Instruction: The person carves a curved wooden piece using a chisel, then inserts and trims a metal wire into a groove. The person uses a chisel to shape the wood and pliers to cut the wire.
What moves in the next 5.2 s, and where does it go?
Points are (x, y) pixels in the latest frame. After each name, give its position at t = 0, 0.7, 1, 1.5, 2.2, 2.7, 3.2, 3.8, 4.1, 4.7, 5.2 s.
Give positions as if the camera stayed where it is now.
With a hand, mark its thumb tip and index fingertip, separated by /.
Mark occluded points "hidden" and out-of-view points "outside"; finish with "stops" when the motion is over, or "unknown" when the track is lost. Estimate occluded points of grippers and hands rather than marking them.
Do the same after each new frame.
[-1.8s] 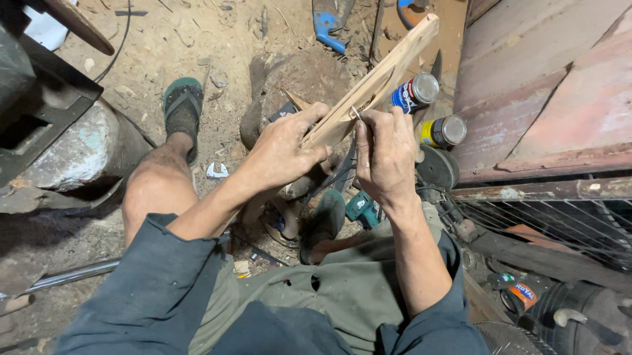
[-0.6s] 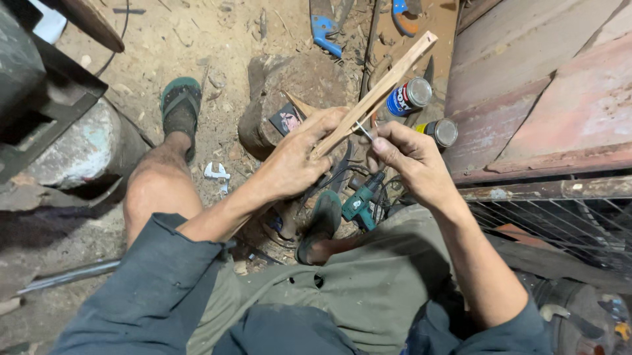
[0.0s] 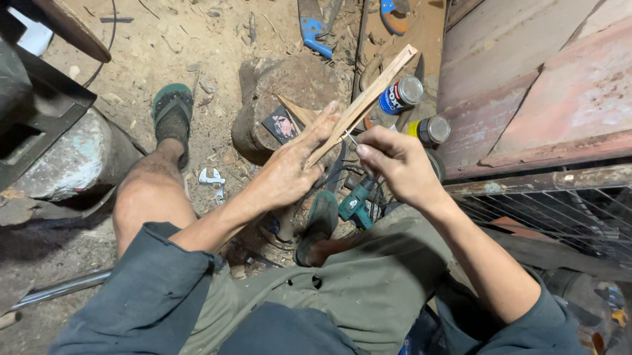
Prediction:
carved curved wooden piece: (343, 128) (339, 129) (339, 134) (339, 138) (339, 135) (338, 135) (338, 135) (340, 134) (341, 133) (338, 131) (336, 140)
flat wooden piece with pink edge: (339, 122) (334, 124) (332, 130) (333, 133) (333, 130) (332, 130) (332, 131) (334, 129) (335, 128) (331, 126) (331, 135)
bent metal wire: (353, 140) (345, 138) (349, 138) (349, 138) (351, 137) (350, 135) (352, 137) (352, 137) (432, 125) (352, 134) (348, 145)
left hand: (316, 167)/(341, 119) (318, 170)/(333, 114) (329, 169)/(339, 119) (326, 153)/(342, 125) (323, 156)/(340, 123) (322, 155)/(340, 123) (324, 157)/(340, 123) (324, 159)/(341, 127) (323, 158)/(338, 126) (322, 151)/(338, 122) (321, 159)/(337, 134)
right hand: (365, 156)/(359, 150) (357, 154)/(356, 147) (358, 146)/(351, 146) (363, 154)/(357, 144) (358, 148)/(354, 143) (355, 148)/(353, 148) (364, 153)/(360, 141) (357, 146)/(353, 145) (360, 151)/(359, 141) (359, 146)/(355, 142) (353, 154)/(352, 144)

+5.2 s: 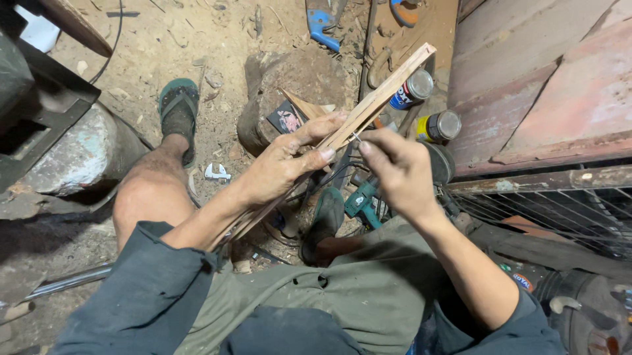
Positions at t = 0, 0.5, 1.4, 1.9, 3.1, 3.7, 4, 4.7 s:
carved curved wooden piece: (346, 134) (347, 134) (390, 134) (387, 134) (368, 140) (365, 142) (366, 141) (421, 139)
flat wooden piece with pink edge: (341, 129) (342, 129) (387, 113) (348, 114) (353, 136) (333, 146) (332, 145) (316, 133)
bent metal wire: (358, 139) (357, 136) (386, 153) (394, 148) (380, 141) (378, 141) (378, 139) (420, 158)
left hand: (330, 154)/(347, 127) (329, 150)/(346, 126) (351, 164)/(365, 134) (332, 138)/(351, 109) (342, 152)/(366, 136) (326, 137)/(353, 126) (325, 136)/(352, 126) (291, 109)/(327, 100)
right hand: (363, 148)/(362, 139) (366, 146)/(360, 137) (391, 163)/(386, 157) (399, 158)/(392, 154) (388, 150)/(378, 150) (387, 148)/(377, 150) (386, 149)/(377, 151) (435, 171)/(420, 169)

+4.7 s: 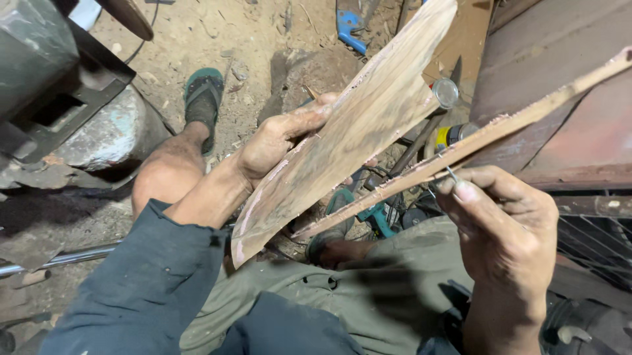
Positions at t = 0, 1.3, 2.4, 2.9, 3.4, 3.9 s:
carved curved wooden piece: (454, 156) (404, 151) (402, 148) (403, 148) (404, 149) (395, 154)
flat wooden piece with pink edge: (346, 138) (386, 148) (387, 147) (394, 144) (394, 146) (383, 149)
bent metal wire: (451, 175) (408, 162) (402, 160) (409, 161) (413, 155) (411, 149)
left hand: (324, 113)/(360, 106) (368, 164)/(400, 142) (368, 168)/(393, 144) (367, 178)/(393, 149) (371, 188)/(400, 143) (372, 182)/(397, 142)
right hand: (465, 189)/(450, 186) (415, 173)/(407, 171) (411, 173)/(408, 162) (424, 167)/(407, 175) (427, 162)/(413, 169) (424, 155)/(411, 161)

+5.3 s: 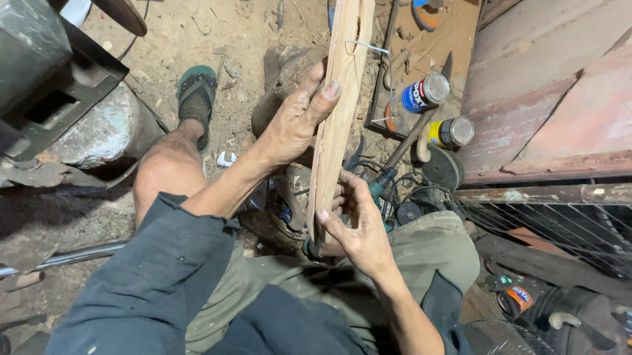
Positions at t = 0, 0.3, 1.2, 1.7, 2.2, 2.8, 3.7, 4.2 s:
carved curved wooden piece: (338, 113) (340, 114) (340, 111) (348, 101) (362, 102) (364, 112) (384, 126) (385, 128)
flat wooden piece with pink edge: (324, 113) (326, 114) (331, 106) (332, 98) (353, 99) (357, 108) (378, 116) (378, 119)
bent metal wire: (369, 46) (371, 48) (371, 60) (356, 109) (354, 124) (355, 133) (360, 160) (362, 161)
left hand: (335, 90)/(344, 64) (335, 93)/(345, 64) (340, 108)/(323, 68) (346, 131)/(344, 99) (337, 145)/(344, 98) (338, 151)/(341, 117) (336, 165)/(350, 127) (336, 167)/(350, 134)
right hand: (319, 215)/(334, 173) (324, 214)/(338, 172) (305, 214)/(336, 172) (367, 146)/(380, 121) (372, 144)/(365, 130) (366, 144)/(365, 140) (370, 157)/(365, 160) (369, 161)/(363, 162)

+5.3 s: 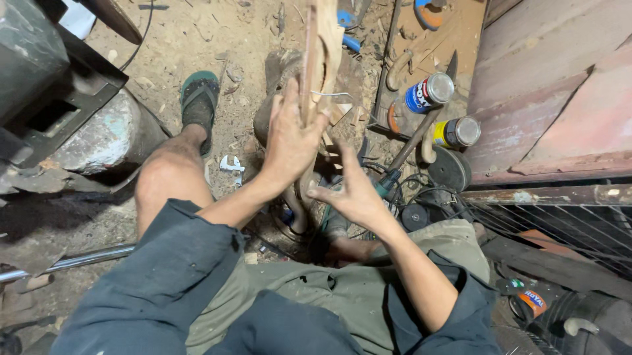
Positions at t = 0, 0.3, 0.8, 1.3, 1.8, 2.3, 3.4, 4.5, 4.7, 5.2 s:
carved curved wooden piece: (321, 84) (338, 103) (321, 111) (343, 117) (339, 133) (341, 131) (311, 112) (265, 55) (268, 48) (280, 42)
flat wooden piece with pink edge: (308, 84) (329, 94) (316, 109) (338, 113) (333, 130) (336, 128) (301, 124) (249, 93) (246, 85) (218, 13)
bent metal wire: (332, 95) (360, 100) (345, 101) (345, 127) (349, 123) (347, 134) hidden (304, 53) (306, 30) (338, 34)
blue-handled cutting pliers: (287, 214) (287, 214) (287, 214) (287, 214) (287, 214) (287, 214) (287, 214) (268, 230) (276, 215) (334, 137)
left hand: (323, 115)/(299, 86) (349, 131)/(322, 88) (336, 124)/(311, 77) (342, 145)/(332, 91) (350, 146)/(355, 110) (342, 157)/(332, 103) (281, 95)/(285, 99) (295, 91)/(299, 78) (299, 83)/(307, 76) (315, 83)/(329, 80)
right hand: (311, 191)/(336, 136) (313, 201)/(320, 153) (337, 178)/(345, 142) (351, 128)/(353, 115) (355, 124)/(356, 126) (357, 136)/(355, 138) (322, 161)/(343, 139) (263, 238)/(269, 231) (264, 215)/(265, 213) (324, 171)/(322, 171)

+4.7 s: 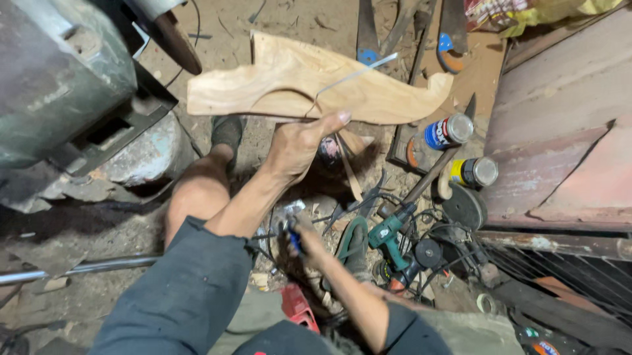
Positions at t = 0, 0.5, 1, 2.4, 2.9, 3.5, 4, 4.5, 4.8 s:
carved curved wooden piece: (316, 87) (324, 80) (325, 84) (338, 102) (294, 76) (360, 151) (395, 150) stops
flat wooden piece with pink edge: (291, 117) (272, 50) (278, 53) (294, 62) (323, 88) (363, 124) (388, 145) (390, 144) (394, 143)
bent metal wire: (354, 74) (379, 77) (385, 88) (398, 119) hidden hidden hidden hidden hidden
blue-handled cutting pliers: (294, 237) (370, 175) (352, 183) (344, 187) (345, 199) (297, 235) hidden hidden hidden
left hand: (342, 120)/(348, 113) (354, 119)/(365, 116) (358, 123)/(370, 119) (366, 145)/(359, 144) (327, 115)/(338, 102) (376, 169)/(373, 119) (387, 178)/(388, 141) (381, 175)/(383, 153) (374, 180)/(380, 157)
right hand: (283, 236)/(283, 233) (355, 203)/(352, 202) (359, 197)/(348, 209) (372, 190)/(344, 214) (355, 203)/(332, 206) (427, 154)/(410, 138) (397, 176)/(403, 142) (405, 170)/(400, 143) (399, 164)/(399, 140)

